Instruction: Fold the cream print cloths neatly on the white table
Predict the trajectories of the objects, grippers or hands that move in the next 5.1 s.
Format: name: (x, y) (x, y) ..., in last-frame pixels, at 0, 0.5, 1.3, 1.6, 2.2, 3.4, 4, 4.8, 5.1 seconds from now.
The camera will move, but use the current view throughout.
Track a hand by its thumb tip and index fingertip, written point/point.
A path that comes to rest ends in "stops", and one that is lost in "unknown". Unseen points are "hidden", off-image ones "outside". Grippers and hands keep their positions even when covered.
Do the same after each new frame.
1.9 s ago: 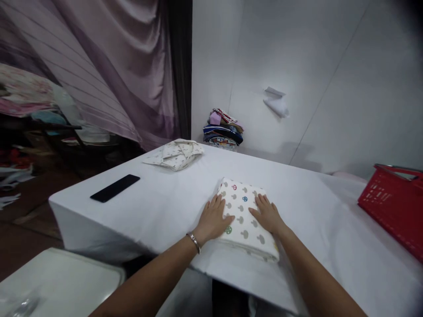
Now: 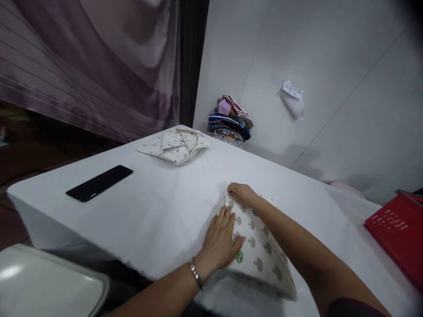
cream mushroom-print cloth: (254, 234) (254, 233) (252, 229) (250, 227) (251, 228) (241, 220) (246, 225) (244, 226) (242, 226)
left hand: (242, 238)/(235, 215) (242, 238)/(235, 215) (232, 216)/(224, 202) (231, 206)/(222, 201) (235, 208)/(222, 197) (228, 192)/(218, 185) (221, 210)/(211, 192) (215, 219)/(205, 200) (218, 209)/(206, 202)
right hand: (231, 193)/(228, 194) (229, 191)/(227, 185) (277, 206)/(278, 204) (274, 208)/(279, 207) (273, 210)/(279, 202) unknown

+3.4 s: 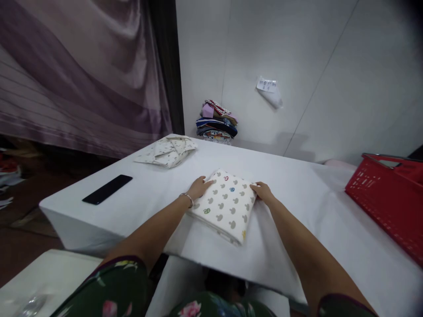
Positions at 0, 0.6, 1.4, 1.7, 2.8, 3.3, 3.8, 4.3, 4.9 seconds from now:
cream mushroom-print cloth: (225, 202) (225, 201) (223, 202) (224, 203) (226, 208) (222, 203) (206, 152) (207, 193) (208, 194)
left hand: (213, 181)/(206, 178) (207, 195)/(199, 184) (202, 203)/(194, 191) (203, 194)/(195, 192) (198, 196)/(195, 193) (199, 197)/(199, 198) (181, 167)/(184, 158) (187, 221)/(195, 212) (186, 217)/(187, 213)

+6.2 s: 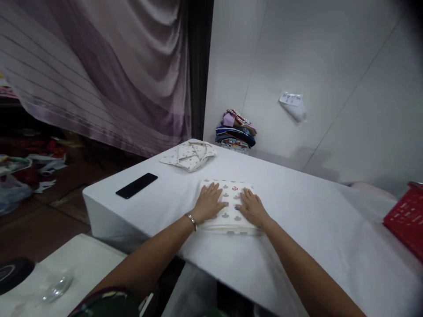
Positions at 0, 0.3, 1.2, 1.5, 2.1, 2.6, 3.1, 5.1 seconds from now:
cream mushroom-print cloth: (230, 206) (230, 206) (227, 205) (227, 205) (246, 216) (245, 219) (249, 221) (246, 218)
left hand: (227, 205)/(224, 192) (226, 206)/(222, 195) (208, 195)/(199, 189) (209, 195)/(201, 196) (222, 210)/(212, 202) (219, 211)/(212, 211) (215, 225)/(212, 222) unknown
right hand: (238, 207)/(240, 195) (238, 208)/(240, 197) (254, 206)/(261, 199) (252, 202)/(251, 206) (273, 219)/(270, 218) (268, 224)/(269, 210) (223, 249)/(219, 232) (270, 219)/(273, 213)

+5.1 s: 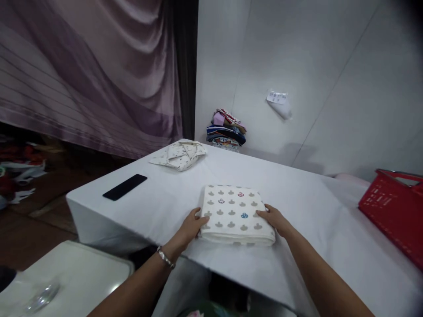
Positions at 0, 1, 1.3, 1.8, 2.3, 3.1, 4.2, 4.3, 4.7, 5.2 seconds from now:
cream mushroom-print cloth: (235, 211) (229, 213) (224, 214) (227, 216) (239, 209) (238, 209) stops
right hand: (257, 210)/(260, 205) (257, 222)/(269, 211) (262, 222)/(267, 210) (241, 204)/(244, 196) (255, 207)/(257, 210) (255, 209)/(257, 210) (241, 214)/(240, 206) (230, 222)/(229, 213) (220, 239)/(218, 219) (225, 228)/(223, 218)

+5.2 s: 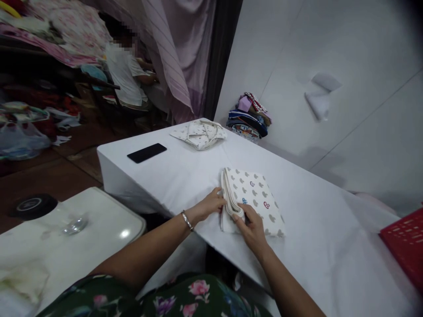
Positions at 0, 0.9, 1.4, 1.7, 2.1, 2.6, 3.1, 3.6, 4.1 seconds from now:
cream mushroom-print cloth: (250, 200) (248, 202) (246, 202) (246, 201) (247, 202) (248, 206) (248, 207) (257, 212) (256, 211)
right hand: (237, 216)/(236, 205) (238, 186)/(236, 174) (219, 182)/(222, 173) (219, 183)/(223, 174) (264, 197)/(270, 188) (270, 210)/(265, 206) (270, 204)/(273, 200) (278, 214)/(283, 207) (243, 203)/(242, 192)

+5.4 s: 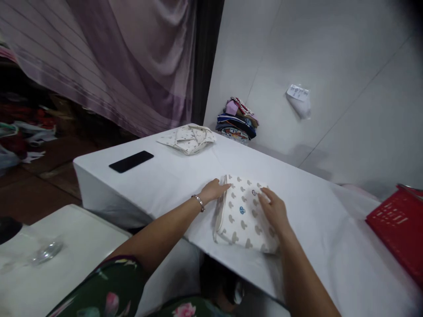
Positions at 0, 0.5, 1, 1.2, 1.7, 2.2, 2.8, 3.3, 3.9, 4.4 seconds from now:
cream mushroom-print cloth: (247, 212) (250, 212) (257, 202) stops
left hand: (230, 186)/(220, 184) (236, 185)/(224, 175) (236, 176)/(232, 174) (236, 178)/(234, 180) (241, 185)/(236, 185) (237, 186)/(236, 187) (238, 186)/(240, 187) (238, 186)/(239, 185) stops
right hand: (258, 196)/(258, 190) (266, 197)/(275, 190) (278, 195)/(280, 194) (278, 195)/(280, 195) stops

